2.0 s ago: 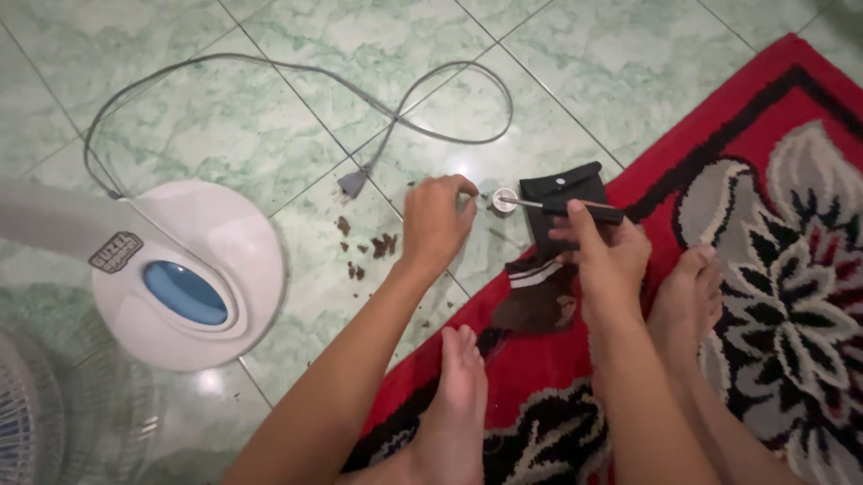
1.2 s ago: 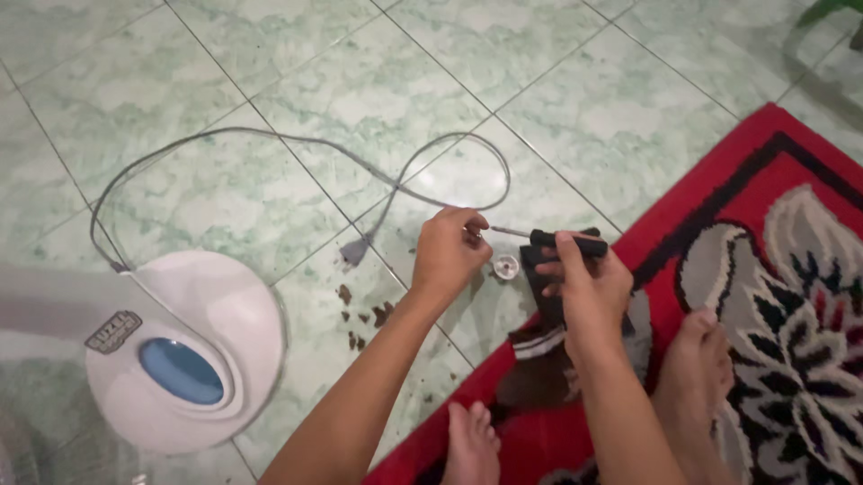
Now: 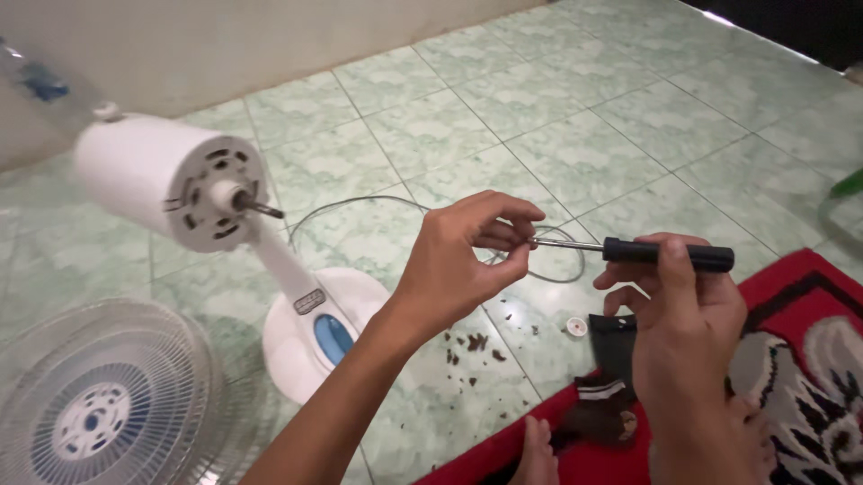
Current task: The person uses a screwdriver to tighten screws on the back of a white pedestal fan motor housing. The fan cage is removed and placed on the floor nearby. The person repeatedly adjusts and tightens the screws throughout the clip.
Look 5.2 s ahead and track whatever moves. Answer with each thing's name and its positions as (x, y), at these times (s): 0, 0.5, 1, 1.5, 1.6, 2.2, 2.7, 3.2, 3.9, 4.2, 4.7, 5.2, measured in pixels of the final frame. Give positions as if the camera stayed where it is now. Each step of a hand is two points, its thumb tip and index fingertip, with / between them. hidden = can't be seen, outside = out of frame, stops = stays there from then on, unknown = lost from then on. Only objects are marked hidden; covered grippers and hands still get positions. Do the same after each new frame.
black-handled screwdriver: (631, 251) (533, 238) (370, 267) (357, 259) (358, 256) (325, 219) (321, 246) (321, 262) (306, 259) (318, 212) (295, 197) (285, 216)
white pedestal fan body: (309, 300) (309, 300) (309, 300) (309, 300) (309, 300) (307, 301) (351, 337) (327, 347) (331, 348) (328, 355) (309, 352) (302, 360)
small metal screw: (531, 241) (406, 239) (288, 267) (303, 266) (310, 257) (268, 214) (263, 240) (271, 269) (271, 266) (265, 186) (250, 175) (235, 199)
left hand: (523, 250)/(539, 215) (405, 246)/(410, 207) (287, 274)/(268, 249) (298, 272)/(274, 245) (300, 279)/(275, 254) (276, 217)/(266, 210) (290, 234)/(286, 235) (284, 237)/(271, 229) (280, 231)/(267, 231) (280, 255)/(271, 247) (219, 238)/(225, 209) (155, 247)/(220, 203)
right hand: (674, 244)/(647, 241) (561, 220)/(552, 226) (328, 268)/(336, 261) (320, 266)/(326, 268) (316, 259)/(322, 261) (272, 218)/(278, 215) (265, 245)/(271, 236) (272, 274)/(280, 265) (278, 274)/(272, 261) (271, 189)/(275, 188) (252, 177)/(257, 173) (230, 200)/(236, 195)

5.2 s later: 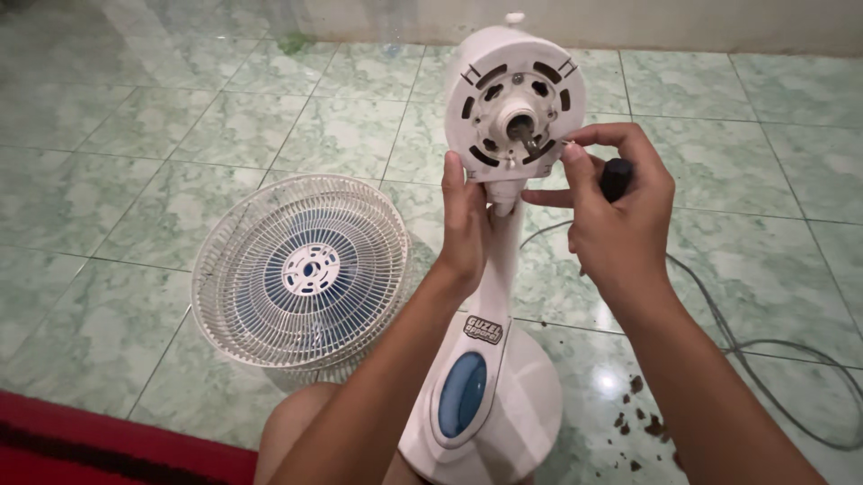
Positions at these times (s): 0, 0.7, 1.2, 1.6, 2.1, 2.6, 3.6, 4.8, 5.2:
black-handled screwdriver: (611, 189) (615, 195) (611, 188) (629, 171) (629, 166) (628, 170) (632, 176) (586, 191) (585, 185)
small metal screw: (566, 143) (554, 153) (567, 138) (587, 119) (589, 114) (589, 117) (589, 123) (520, 162) (514, 158)
left hand: (447, 154)/(512, 136) (456, 158)/(506, 138) (449, 162)/(500, 136) (451, 165)/(494, 139) (450, 166)/(494, 136) (449, 163)/(495, 135) (453, 163)/(502, 135) (453, 167)/(507, 142) (454, 167)/(508, 141)
right hand: (564, 142)/(567, 138) (558, 161)/(557, 152) (569, 146)/(576, 134) (591, 126)/(598, 120) (595, 114)/(598, 111) (593, 115)/(596, 112) (594, 124)/(601, 120) (527, 170)/(532, 163) (522, 162)/(530, 156)

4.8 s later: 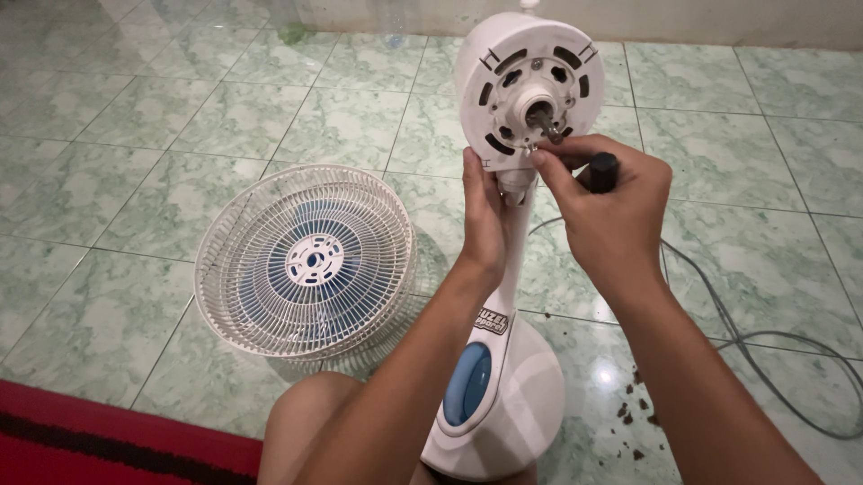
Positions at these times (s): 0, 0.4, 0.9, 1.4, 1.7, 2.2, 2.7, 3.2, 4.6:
black-handled screwdriver: (597, 178) (597, 171) (596, 161) (592, 161) (587, 160) (585, 162) (587, 163) (587, 166) (585, 170)
left hand: (464, 156)/(517, 132) (465, 155)/(518, 131) (467, 154)/(522, 132) (469, 158)/(524, 141) (483, 175)/(514, 166) (482, 174)/(520, 162) (481, 172)/(519, 163) (480, 171)/(521, 160) (481, 170)/(518, 156)
right hand: (539, 157)/(545, 150) (535, 149)/(542, 143) (534, 144)/(543, 151) (538, 143)/(545, 156) (536, 140)/(541, 155) stops

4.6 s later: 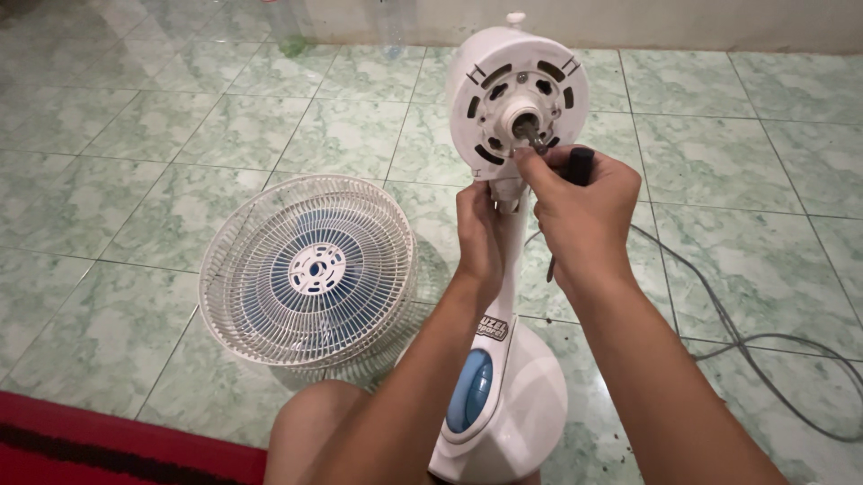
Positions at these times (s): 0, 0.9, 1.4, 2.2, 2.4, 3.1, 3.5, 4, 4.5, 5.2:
black-handled screwdriver: (576, 179) (576, 179) (578, 180) (595, 209) (573, 221) (603, 229) (548, 223) (542, 219) (548, 213) (537, 211)
left hand: (475, 180)/(512, 165) (472, 181)/(513, 163) (473, 181)/(512, 164) (467, 179)/(507, 156) (457, 173)/(509, 147) (495, 169)/(511, 143) (499, 161)/(515, 151) stops
right hand: (522, 148)/(532, 169) (524, 150)/(532, 168) (525, 149)/(532, 170) (583, 159)/(551, 177) (607, 144)/(566, 180) (609, 228)/(615, 200) (535, 245)/(558, 200) (526, 240)/(550, 198) (542, 229)/(565, 202) (529, 233)/(555, 215)

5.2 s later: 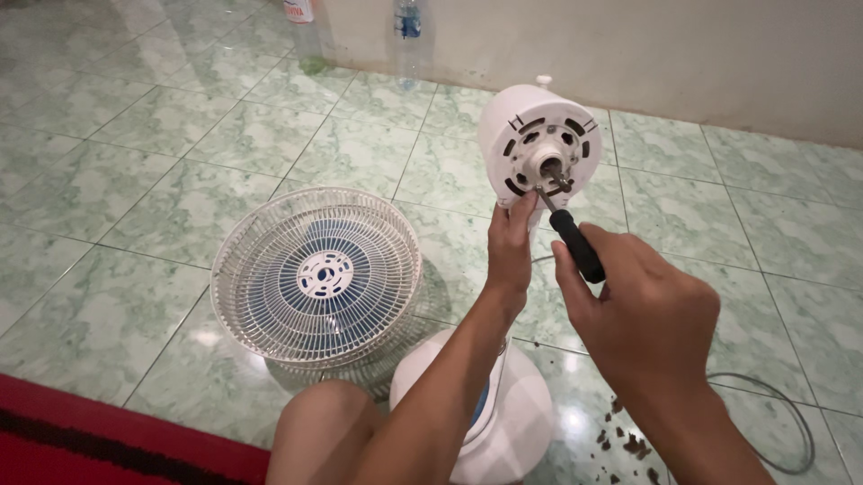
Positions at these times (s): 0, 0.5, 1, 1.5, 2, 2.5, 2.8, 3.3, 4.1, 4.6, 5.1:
black-handled screwdriver: (569, 233) (578, 218) (578, 229) (566, 213) (568, 230) (570, 219) (573, 227) stops
left hand: (526, 195)/(531, 184) (548, 204)/(541, 187) (544, 206)/(538, 186) (534, 200)/(534, 176) (538, 201)/(535, 182) (538, 201)/(536, 178) (536, 202)/(535, 181) (541, 204)/(534, 186) (537, 203)/(530, 182) (537, 198)/(532, 178) (534, 197)/(531, 177)
right hand: (560, 250)/(583, 238) (564, 230)/(583, 219) (578, 249)/(595, 233) (556, 243)/(567, 226) (562, 247)/(589, 252) (557, 246)/(568, 222) (566, 252)/(580, 217) (556, 240)/(577, 228) (567, 250)/(594, 251) (559, 243)/(589, 240) (568, 250)/(590, 234)

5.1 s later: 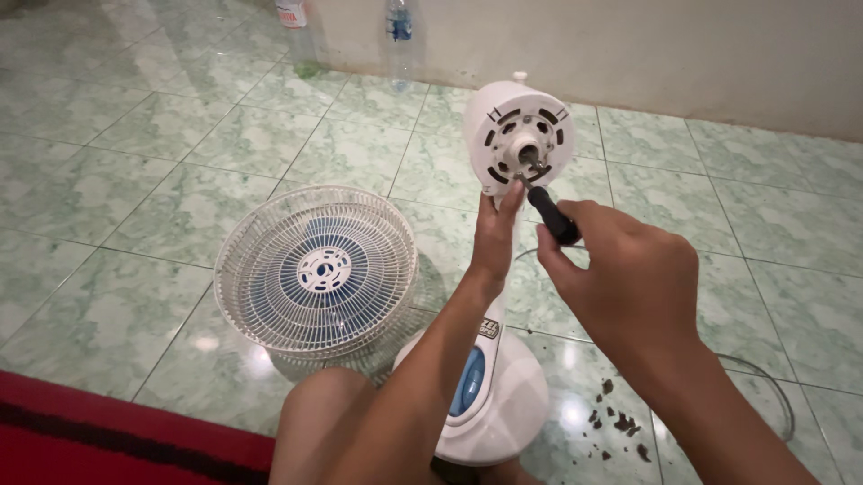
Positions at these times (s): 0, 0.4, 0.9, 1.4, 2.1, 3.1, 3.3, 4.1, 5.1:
right hand: (544, 231)/(563, 215) (532, 224)/(558, 216) (545, 236)/(548, 199) (540, 223)/(562, 205) (545, 226)/(574, 232) (545, 227)/(560, 204) (537, 232)/(555, 221) (545, 226)/(560, 213) (538, 232)/(557, 214)

